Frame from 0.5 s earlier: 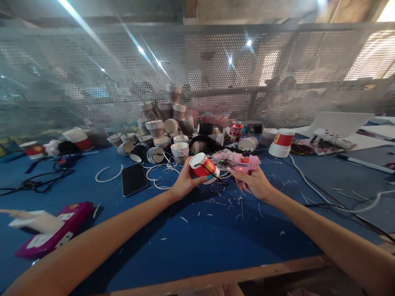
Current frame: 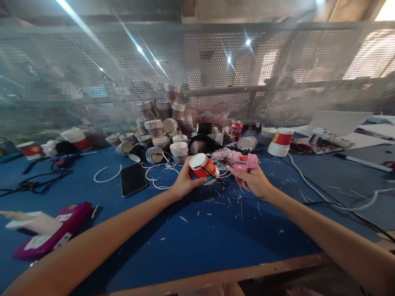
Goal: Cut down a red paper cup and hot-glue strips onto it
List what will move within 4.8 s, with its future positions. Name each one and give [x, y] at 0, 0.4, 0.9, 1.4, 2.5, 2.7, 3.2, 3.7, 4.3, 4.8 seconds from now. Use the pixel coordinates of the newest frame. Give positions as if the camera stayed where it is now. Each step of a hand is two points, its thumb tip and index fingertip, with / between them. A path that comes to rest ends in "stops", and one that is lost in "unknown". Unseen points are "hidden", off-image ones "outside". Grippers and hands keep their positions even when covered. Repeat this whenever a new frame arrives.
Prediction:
red and white paper cup: [203, 168] [202, 167] [202, 168] [207, 170] [210, 174] stops
pink hot glue gun: [239, 160] [250, 155] [266, 171] stops
thin black strip: [206, 169] [207, 166] [209, 165] [214, 167] [216, 168] [216, 168] [218, 171] [219, 175] [219, 177] [217, 172]
left hand: [208, 180]/[201, 158] [208, 179]/[201, 157] [209, 178]/[203, 160] [212, 181]/[206, 161] [212, 186]/[211, 165] [211, 187]/[211, 164] [212, 191]/[213, 165] [213, 193]/[215, 167] [214, 195]/[215, 168] [213, 190]/[214, 165]
right hand: [228, 169]/[238, 177] [255, 163]/[259, 158] [223, 175]/[224, 167] [227, 175]/[224, 178] [225, 162]/[229, 172] [224, 161]/[229, 172] [223, 162]/[228, 172] [223, 163]/[228, 172] [221, 165]/[227, 172] [225, 158]/[227, 171]

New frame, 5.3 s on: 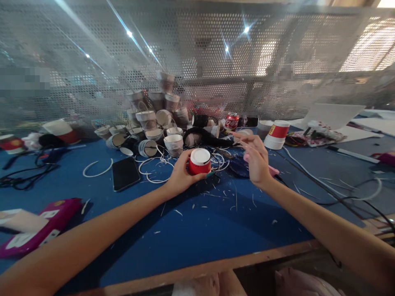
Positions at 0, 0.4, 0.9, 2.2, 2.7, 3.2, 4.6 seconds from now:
pink hot glue gun: [267, 168] [267, 168] [267, 168] [267, 168] [250, 158] [242, 149] [232, 161]
thin black strip: [206, 163] [205, 163] [205, 163] [198, 156] [199, 153] [201, 158] [202, 161]
left hand: [208, 174]/[199, 153] [207, 174]/[199, 152] [207, 175]/[199, 153] [202, 173]/[195, 154] [200, 172]/[198, 155] [199, 169]/[201, 156] [201, 177]/[202, 160]
right hand: [243, 146]/[237, 143] [233, 156]/[230, 167] [236, 156]/[227, 167] [230, 157]/[233, 151] [247, 166]/[259, 157] [238, 153]/[235, 157] [225, 169]/[227, 177]

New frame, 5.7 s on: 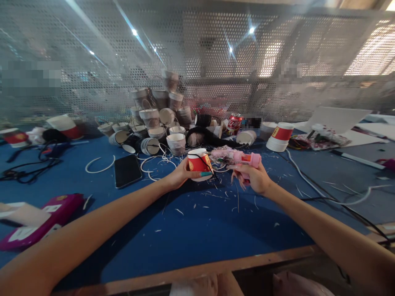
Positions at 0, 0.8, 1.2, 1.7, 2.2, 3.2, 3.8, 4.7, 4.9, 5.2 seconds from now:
red and white paper cup: [199, 164] [199, 164] [199, 164] [200, 165] [200, 165] [205, 166] [206, 167] [207, 170] [208, 171] [209, 173]
pink hot glue gun: [240, 158] [241, 156] [240, 156] [240, 157] [252, 154] [266, 167] stops
thin black strip: [204, 161] [204, 162] [204, 162] [205, 165] [205, 163] [212, 162] [213, 159] [215, 165] [215, 168] [215, 173]
left hand: [203, 176]/[204, 159] [202, 176]/[204, 159] [202, 178]/[205, 159] [203, 180]/[207, 161] [204, 178]/[206, 159] [210, 183]/[205, 159] [209, 186]/[207, 158] [211, 189]/[211, 159] [212, 191]/[212, 161] [211, 193]/[213, 162]
right hand: [231, 166]/[236, 176] [232, 164]/[237, 169] [232, 164]/[239, 170] [231, 164]/[239, 171] [256, 160]/[262, 152] [221, 169]/[221, 172] [229, 157]/[232, 167] [224, 156]/[226, 167] [223, 157]/[226, 168] [222, 160]/[227, 169]

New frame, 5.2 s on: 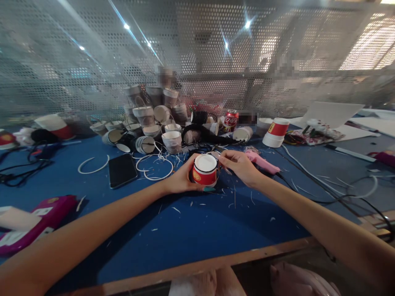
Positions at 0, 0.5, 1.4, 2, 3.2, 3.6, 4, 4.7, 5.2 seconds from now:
red and white paper cup: [205, 170] [206, 172] [208, 175] [204, 167] [197, 160] [196, 159] [192, 159] stops
pink hot glue gun: [262, 162] [262, 162] [262, 162] [262, 162] [262, 162] [262, 162] [262, 162] [251, 154] [239, 141]
thin black strip: [211, 170] [211, 174] [212, 179] [210, 164] [202, 161] [201, 155] [198, 152] stops
left hand: [207, 190]/[209, 160] [208, 192]/[210, 160] [207, 195]/[212, 164] [209, 186]/[207, 157] [206, 173]/[197, 151] [204, 175]/[195, 149] [201, 172]/[194, 152] [197, 166]/[195, 149] [196, 165]/[195, 152]
right hand: [217, 156]/[223, 166] [217, 159]/[222, 167] [215, 159]/[222, 167] [230, 151]/[223, 148] [230, 163]/[222, 175] [232, 157]/[228, 159] [219, 164]/[212, 163] [246, 162]/[256, 153] [235, 140]/[234, 146]

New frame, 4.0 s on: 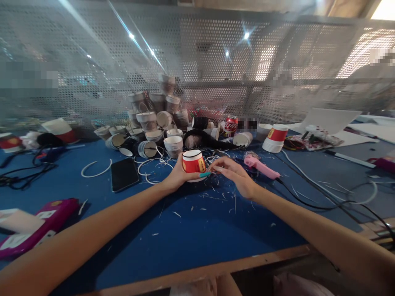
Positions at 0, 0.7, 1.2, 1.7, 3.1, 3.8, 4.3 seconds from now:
pink hot glue gun: [260, 166] [251, 160] [239, 147] [234, 155] [232, 155] [234, 154] [235, 153]
left hand: [202, 176]/[195, 157] [198, 171]/[196, 154] [197, 170]/[196, 157] [199, 175]/[200, 160] [199, 177]/[202, 161] stops
right hand: [220, 169]/[213, 168] [247, 167]/[256, 158] [235, 146]/[234, 151] [222, 165]/[227, 172] [219, 165]/[229, 175] [219, 164]/[230, 172] [220, 163]/[231, 169]

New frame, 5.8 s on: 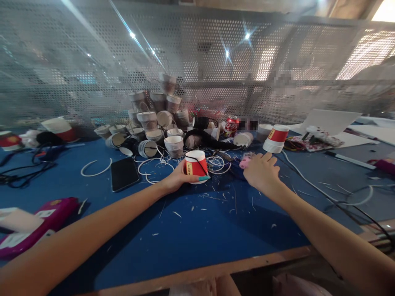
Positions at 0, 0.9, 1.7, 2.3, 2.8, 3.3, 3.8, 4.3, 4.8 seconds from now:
red and white paper cup: [196, 166] [200, 167] [203, 170] stops
pink hot glue gun: [247, 161] [261, 168] stops
thin black strip: [201, 164] [208, 161] [211, 169] stops
left hand: [201, 179]/[203, 162] [205, 185]/[201, 159] [205, 188]/[196, 151] [202, 187]/[209, 165] [200, 186]/[210, 167] [200, 183]/[209, 164] [201, 182]/[205, 166] [200, 181]/[205, 163] [203, 182]/[197, 149]
right hand: [251, 166]/[258, 158] [222, 173]/[219, 176] [222, 162]/[229, 175] [223, 162]/[229, 174] [222, 158]/[227, 171] [220, 156]/[224, 167] [218, 153]/[219, 163] [214, 151]/[217, 162] [215, 152]/[217, 162]

